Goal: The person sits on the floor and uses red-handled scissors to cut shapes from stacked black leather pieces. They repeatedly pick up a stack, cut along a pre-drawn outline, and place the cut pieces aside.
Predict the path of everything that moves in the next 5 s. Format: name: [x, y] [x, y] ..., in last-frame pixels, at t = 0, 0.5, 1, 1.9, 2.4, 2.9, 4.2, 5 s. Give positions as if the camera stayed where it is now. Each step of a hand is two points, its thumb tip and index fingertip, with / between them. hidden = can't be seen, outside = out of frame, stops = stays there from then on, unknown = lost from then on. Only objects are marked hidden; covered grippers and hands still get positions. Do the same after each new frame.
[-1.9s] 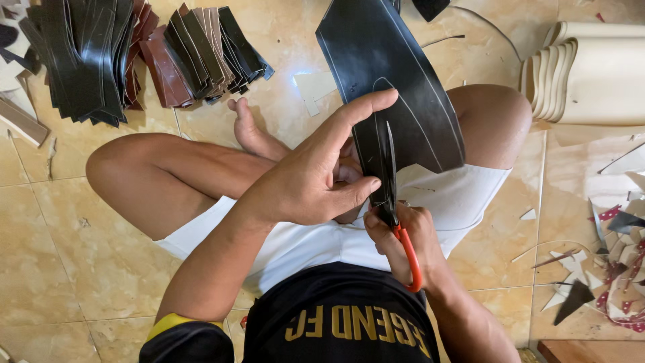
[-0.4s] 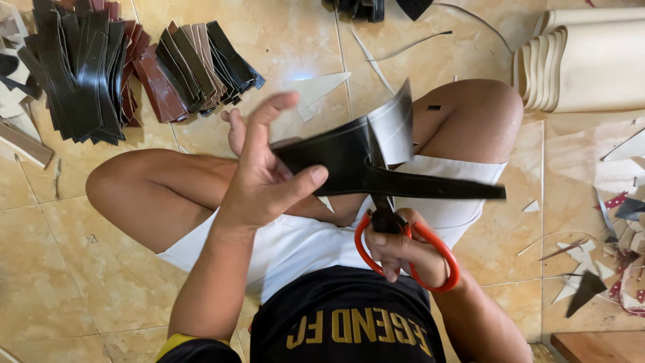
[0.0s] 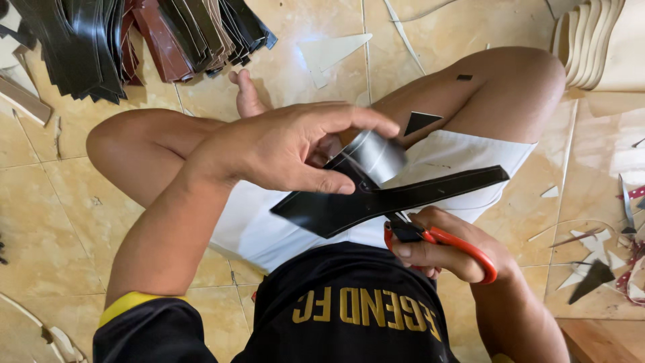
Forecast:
red-handled scissors: [413, 230] [416, 230] [418, 230] [425, 192] [418, 179] [420, 190] [397, 196] [398, 199]
small black leather piece: [363, 192] [425, 134] [419, 121] [413, 154] [407, 184] [400, 201] [321, 68] [336, 71]
left hand: [345, 192]/[383, 138] [379, 190]/[392, 130] [392, 194]/[388, 125] [407, 181]/[400, 116] [413, 164]/[409, 95] [395, 154]/[402, 119] [359, 146]/[356, 84] [356, 121]/[349, 64]
right hand: [402, 251]/[407, 261] [418, 268]/[415, 276] [405, 257]/[397, 239] [393, 197]/[392, 196] [395, 198]/[396, 180] [395, 210]/[394, 201] [379, 210]/[384, 202] [381, 203]/[390, 219]

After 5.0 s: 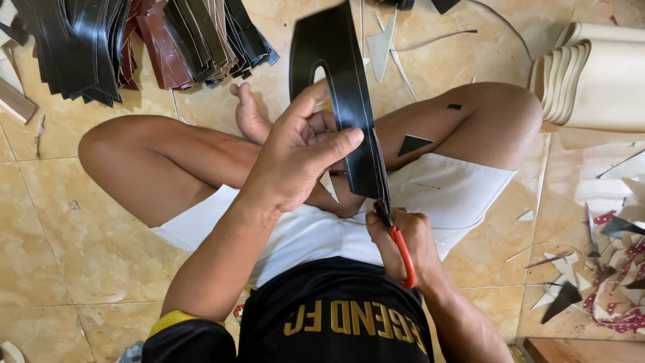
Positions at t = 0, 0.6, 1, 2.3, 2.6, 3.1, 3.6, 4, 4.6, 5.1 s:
red-handled scissors: [387, 214] [402, 219] [411, 200] [406, 200] [407, 203] [410, 219] [418, 203] [399, 221] [389, 209] [391, 213]
small black leather piece: [338, 91] [364, 88] [385, 103] [365, 139] [363, 134] [374, 143] [380, 156] [306, 55] [363, 90] [370, 94]
left hand: [355, 138]/[349, 85] [382, 166]/[370, 93] [399, 166]/[401, 136] [384, 153]/[378, 106] [384, 148]/[374, 97] [394, 164]/[388, 111] [403, 175]/[399, 125] [312, 97]/[291, 48] [357, 140]/[351, 89] [359, 135]/[354, 91]
right hand: [371, 217]/[378, 234] [375, 213]/[384, 221] [380, 204]/[391, 188] [376, 219]/[382, 214] [376, 228]/[381, 217] [381, 217]/[387, 217] [387, 212]/[390, 220] [377, 229]/[378, 232] [371, 216]/[378, 234] [373, 226]/[377, 230]

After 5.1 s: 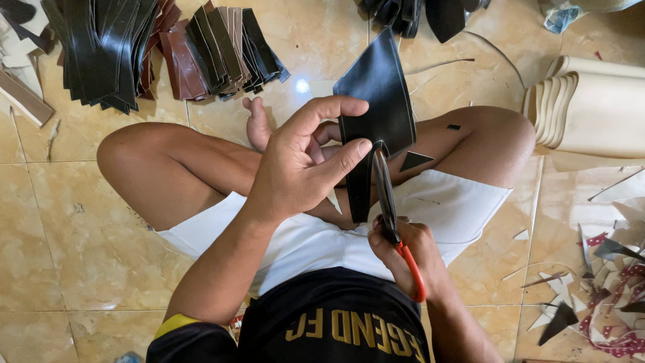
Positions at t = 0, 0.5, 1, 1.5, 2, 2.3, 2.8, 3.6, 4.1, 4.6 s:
red-handled scissors: [391, 224] [398, 226] [411, 225] [417, 193] [451, 221] [439, 226] [443, 216] [449, 222] [454, 234] [438, 261]
small black leather piece: [376, 111] [380, 115] [195, 23] [32, 12] stops
white leather scraps: [337, 94] [337, 94] [337, 94] [337, 94] [337, 94] [375, 97] [467, 47] hidden hidden hidden
thin curved leather strip: [501, 52] [501, 52] [501, 52] [501, 52] [501, 52] [501, 52] [501, 52] [495, 80] [383, 193] hidden
black triangular leather scrap: [414, 160] [414, 160] [414, 160] [414, 160] [414, 160] [414, 160] [414, 160] [414, 160] [377, 188] hidden
left hand: [367, 146]/[364, 106] [360, 152]/[363, 109] [153, 49]/[113, 25] [299, 144]/[290, 108] [347, 130]/[349, 108] [398, 126]/[406, 94] [473, 84]/[476, 68] [473, 78]/[473, 73] [386, 180]/[390, 173] [594, 313]/outside
right hand: [373, 236]/[377, 240] [382, 232]/[398, 252] [394, 232]/[398, 233] [397, 196]/[405, 202] [435, 220]/[444, 234] [425, 220]/[435, 239] [426, 214]/[424, 226] [438, 221]/[430, 232] [446, 229]/[431, 240] [432, 252]/[417, 259]

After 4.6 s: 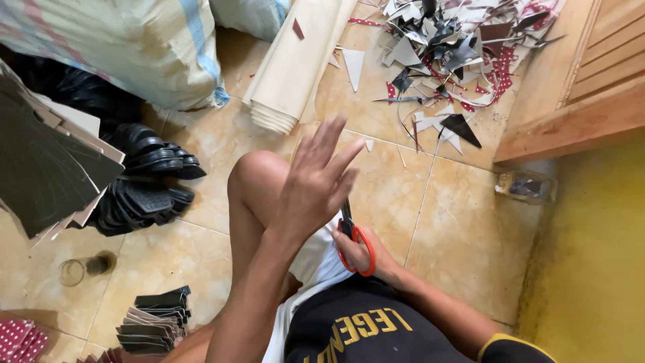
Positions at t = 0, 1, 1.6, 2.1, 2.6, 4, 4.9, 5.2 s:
red-handled scissors: [350, 230] [346, 220] hidden hidden [347, 207] [41, 110] [264, 154] [339, 194]
large black leather sheet with traced outlines: [45, 161] [48, 142] [31, 140] [39, 136] outside [110, 245] outside [113, 215]
left hand: [357, 172]/[362, 139] [83, 183]/[52, 203] [68, 184]/[41, 187] [75, 173]/[46, 183] outside [147, 319]/[145, 271] [60, 296]/[19, 265] [144, 247]/[120, 217]
right hand: [337, 233]/[341, 246] [333, 225]/[349, 205] unknown

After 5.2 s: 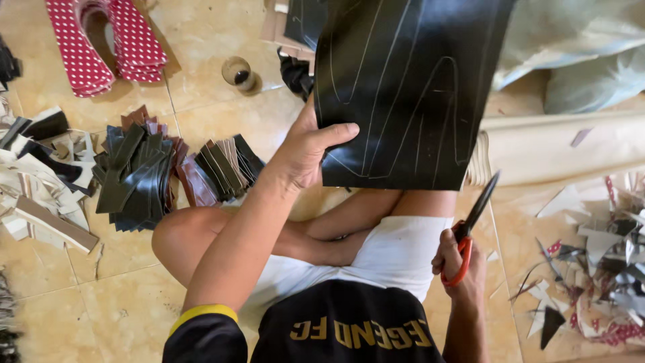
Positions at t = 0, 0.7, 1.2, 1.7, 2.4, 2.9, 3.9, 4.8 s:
red-handled scissors: [466, 230] [404, 227] [398, 226] [396, 221] [400, 218] [401, 215] [391, 190] [393, 184]
large black leather sheet with traced outlines: [408, 91] [411, 114] [412, 110] [404, 106] [400, 112] [388, 118] [375, 115] [361, 112]
left hand: [356, 128]/[355, 78] [396, 155]/[393, 112] [388, 157]/[380, 108] [384, 161]/[380, 109] [388, 173]/[387, 137] [385, 169]/[387, 139] [377, 160]/[371, 127] [360, 155]/[348, 125]
right hand: [447, 231]/[441, 243] [389, 236]/[389, 225] [381, 231]/[383, 217] [380, 224]/[380, 232] [381, 225]/[380, 236] [381, 221]/[376, 221] [369, 194]/[363, 196] [382, 191]/[373, 198]

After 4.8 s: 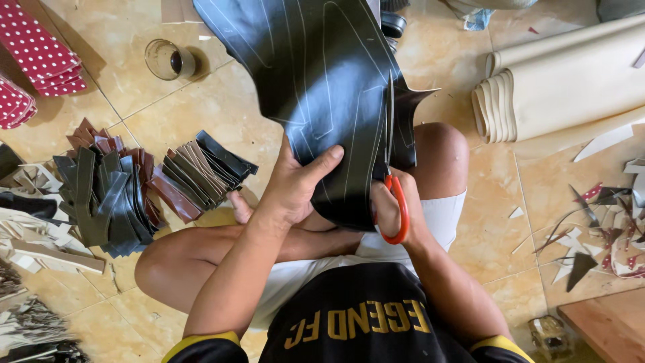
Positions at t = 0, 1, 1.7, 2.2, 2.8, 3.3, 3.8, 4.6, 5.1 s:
red-handled scissors: [389, 171] [402, 220] hidden hidden hidden [424, 255] [433, 254] [427, 248] [422, 249]
large black leather sheet with traced outlines: [333, 96] [311, 147] [586, 190] [401, 148] [424, 182] [390, 192] [425, 184] [421, 186] [413, 192]
left hand: [337, 153]/[322, 112] [230, 195]/[268, 132] [605, 338]/[587, 225] [441, 187]/[394, 142] [439, 195]/[415, 155] [373, 218]/[355, 177] [407, 224]/[396, 175] [408, 231]/[391, 174] [394, 219]/[376, 164]
right hand: [377, 183]/[368, 191] [398, 239]/[406, 243] [427, 229]/[422, 232] [416, 179]/[416, 183] [429, 180]/[428, 187] [421, 271]/[423, 274] [422, 269]/[426, 269] [415, 262]/[418, 251] [411, 262]/[417, 263]

